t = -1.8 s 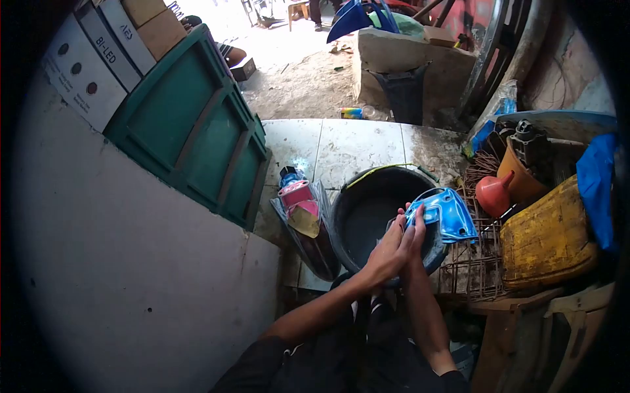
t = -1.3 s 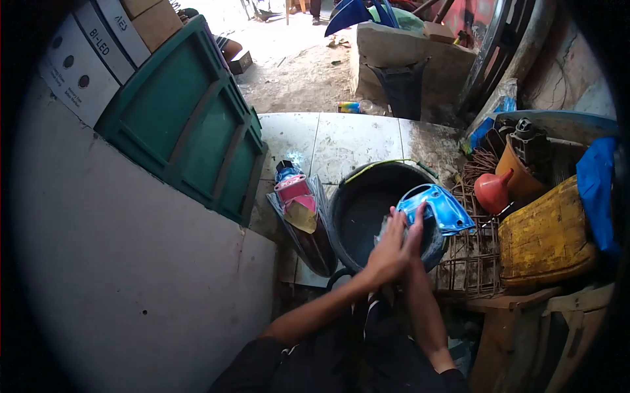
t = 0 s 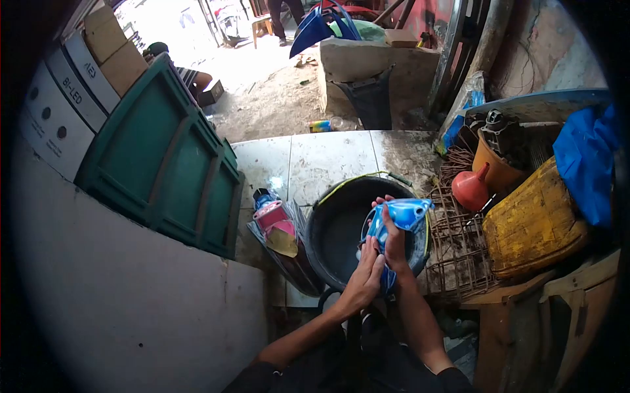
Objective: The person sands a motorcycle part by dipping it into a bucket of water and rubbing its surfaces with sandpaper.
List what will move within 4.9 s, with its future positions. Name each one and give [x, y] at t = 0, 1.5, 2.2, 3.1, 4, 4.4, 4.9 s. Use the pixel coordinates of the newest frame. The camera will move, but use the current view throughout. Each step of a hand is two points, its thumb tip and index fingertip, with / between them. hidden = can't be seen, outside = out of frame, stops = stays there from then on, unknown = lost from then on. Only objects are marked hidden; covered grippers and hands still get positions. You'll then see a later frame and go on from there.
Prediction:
blue motorcycle cover part: [392, 220] [394, 226] [393, 230] [395, 233] [401, 227] [396, 228] [394, 234]
grey sandpaper piece: [360, 253] [355, 236] [356, 247] [353, 225] [369, 226] [385, 243] [363, 226]
left hand: [380, 258]/[371, 238] [383, 240]/[369, 217] [381, 244]/[367, 226] [382, 238]/[371, 215] [392, 248]/[400, 228] [400, 268]/[406, 247] [383, 249]/[385, 227]
right hand: [383, 208]/[385, 196] [393, 221]/[383, 204] [392, 223]/[383, 208] [403, 220]/[387, 203] [420, 200]/[403, 197] [420, 205]/[402, 203] [412, 204]/[394, 202]

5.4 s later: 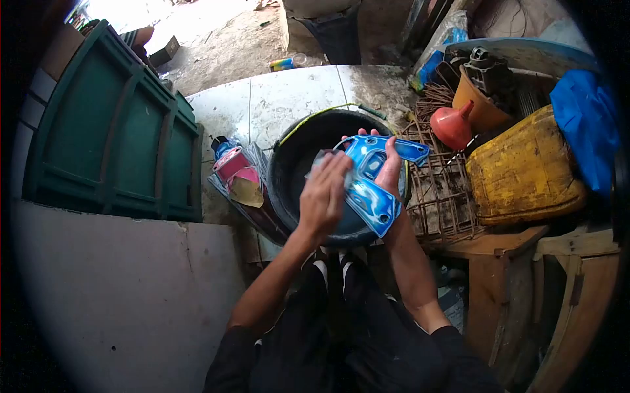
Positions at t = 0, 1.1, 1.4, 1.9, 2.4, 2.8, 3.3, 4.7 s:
blue motorcycle cover part: [370, 172] [374, 161] [368, 164] [358, 156] [387, 160] [378, 129] [399, 157] [402, 178]
grey sandpaper piece: [326, 163] [349, 185] [329, 173] [305, 136] [346, 89] [367, 200] [349, 189] [342, 182]
left hand: [345, 179]/[349, 158] [362, 196]/[344, 159] [360, 204]/[336, 159] [327, 174]/[314, 121] [363, 167]/[394, 87] [418, 249]/[417, 192] [380, 234]/[382, 191] [351, 220]/[368, 179]
right hand: [397, 135]/[373, 128] [379, 150]/[367, 129] [338, 177]/[355, 132] [399, 133]/[357, 129] [419, 90]/[375, 90] [432, 126]/[386, 120] [441, 166]/[398, 140] [463, 164]/[422, 138]

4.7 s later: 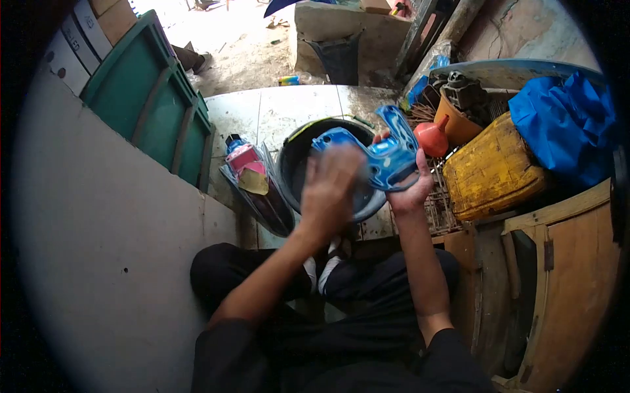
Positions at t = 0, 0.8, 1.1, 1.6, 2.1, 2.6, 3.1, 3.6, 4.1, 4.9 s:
blue motorcycle cover part: [382, 158] [380, 156] [379, 160] [383, 156] [374, 153] [363, 149] [364, 144] [363, 148] [362, 152] [363, 146]
grey sandpaper piece: [340, 155] [357, 165] [341, 158] [353, 168] [323, 147] [331, 155] [330, 150] [329, 155] [327, 170] [329, 165]
left hand: [344, 186]/[357, 152] [359, 183]/[364, 169] [348, 173]/[354, 160] [355, 187]/[365, 173] [337, 167]/[342, 149] [347, 172]/[338, 156] [359, 168]/[336, 141] [359, 178]/[340, 149] [366, 194]/[345, 165] [367, 185]/[348, 150]
right hand: [426, 147]/[396, 130] [418, 145]/[390, 129] [420, 146]/[391, 129] [423, 145]/[395, 126] [396, 147]/[373, 134] [364, 165]/[359, 149] [379, 155]/[363, 143] [381, 153]/[360, 140] [389, 151]/[363, 138] [384, 148]/[359, 139]

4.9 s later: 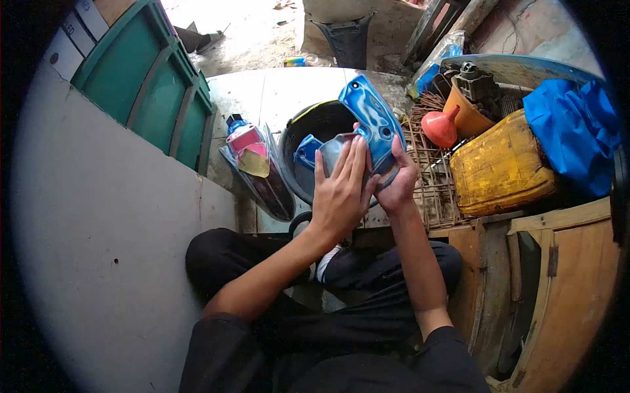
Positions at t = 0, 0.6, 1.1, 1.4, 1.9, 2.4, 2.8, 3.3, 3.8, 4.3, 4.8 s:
blue motorcycle cover part: [372, 132] [364, 132] [354, 127] [347, 125] [352, 127] [343, 131] [340, 128] [332, 131] stops
grey sandpaper piece: [336, 149] [329, 152] [325, 152] [321, 149] [321, 149] hidden hidden hidden hidden hidden hidden
left hand: [375, 173]/[357, 134] [376, 170]/[348, 134] [368, 149]/[323, 127] [357, 143]/[323, 129] [348, 146]/[319, 122] [336, 147]/[311, 120] [333, 146]/[313, 118] [313, 138]/[302, 119] [310, 129]/[300, 112] [305, 127]/[291, 110] [301, 124]/[283, 100]
right hand: [395, 135]/[368, 123] [384, 140]/[363, 130] [372, 146]/[357, 133] [363, 150]/[349, 140] [372, 145]/[357, 137] [349, 153]/[340, 144] [351, 152]/[344, 140] [343, 160]/[339, 146] stops

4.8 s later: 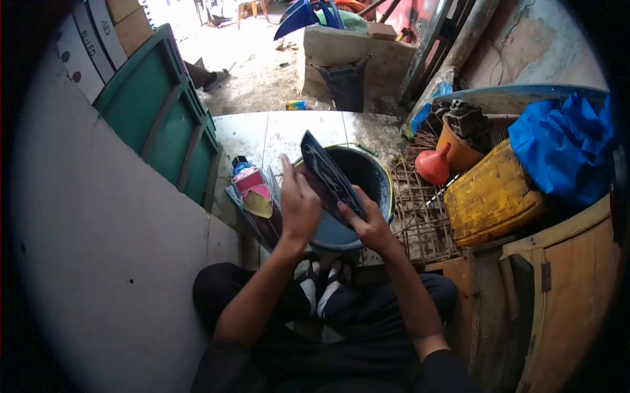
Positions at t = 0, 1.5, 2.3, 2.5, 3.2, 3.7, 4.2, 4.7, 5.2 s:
blue motorcycle cover part: [330, 177] [343, 179] [339, 174] [341, 174] [362, 186] [373, 185] [380, 184] [386, 183] [383, 187]
grey sandpaper piece: hidden [317, 182] [315, 190] [315, 192] [315, 186] [328, 181] [338, 179] [350, 185] [360, 186]
left hand: [302, 171]/[286, 149] [318, 185]/[296, 154] [337, 205]/[311, 168] [338, 213]/[312, 171] [344, 198]/[324, 165] [352, 202]/[355, 186] [355, 206]/[359, 182] [367, 213]/[373, 189] [376, 223]/[377, 194]
right hand: [340, 205]/[336, 191] [351, 197]/[350, 187] [347, 194]/[346, 183] [350, 192]/[348, 185] [387, 175]/[372, 171] [403, 173]/[387, 169] [411, 175]/[394, 171] [416, 178]/[399, 174] [412, 180]/[399, 176]

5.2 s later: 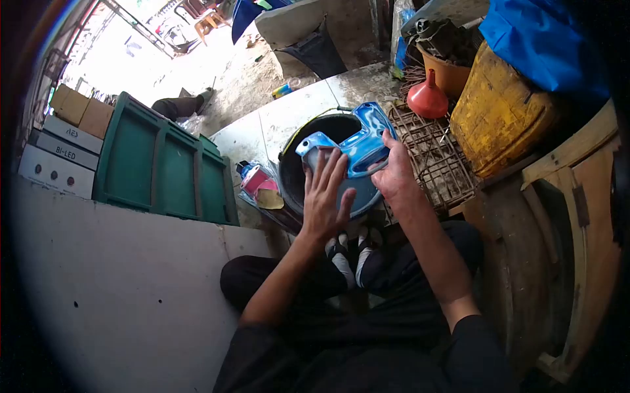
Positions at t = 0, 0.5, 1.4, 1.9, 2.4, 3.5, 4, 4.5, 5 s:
blue motorcycle cover part: [359, 145] [346, 156] [353, 150] [355, 150] [355, 149] [356, 149] [349, 155] [348, 157] [349, 150]
grey sandpaper piece: [321, 157] [297, 150] [321, 160] [314, 159] [309, 153] [327, 163] [298, 143] [296, 155] [316, 160]
left hand: [352, 188]/[343, 158] [326, 170]/[317, 146] [342, 182]/[341, 160] [333, 175]/[330, 153] [333, 170]/[323, 148] [352, 196]/[350, 167] [317, 162]/[322, 143] [322, 174]/[323, 152] [341, 189]/[345, 165]
right hand: [387, 127]/[373, 127] [379, 137]/[367, 135] [386, 134]/[373, 133] [386, 136]/[375, 134] [388, 137]/[376, 135] [385, 137]/[373, 137] stops

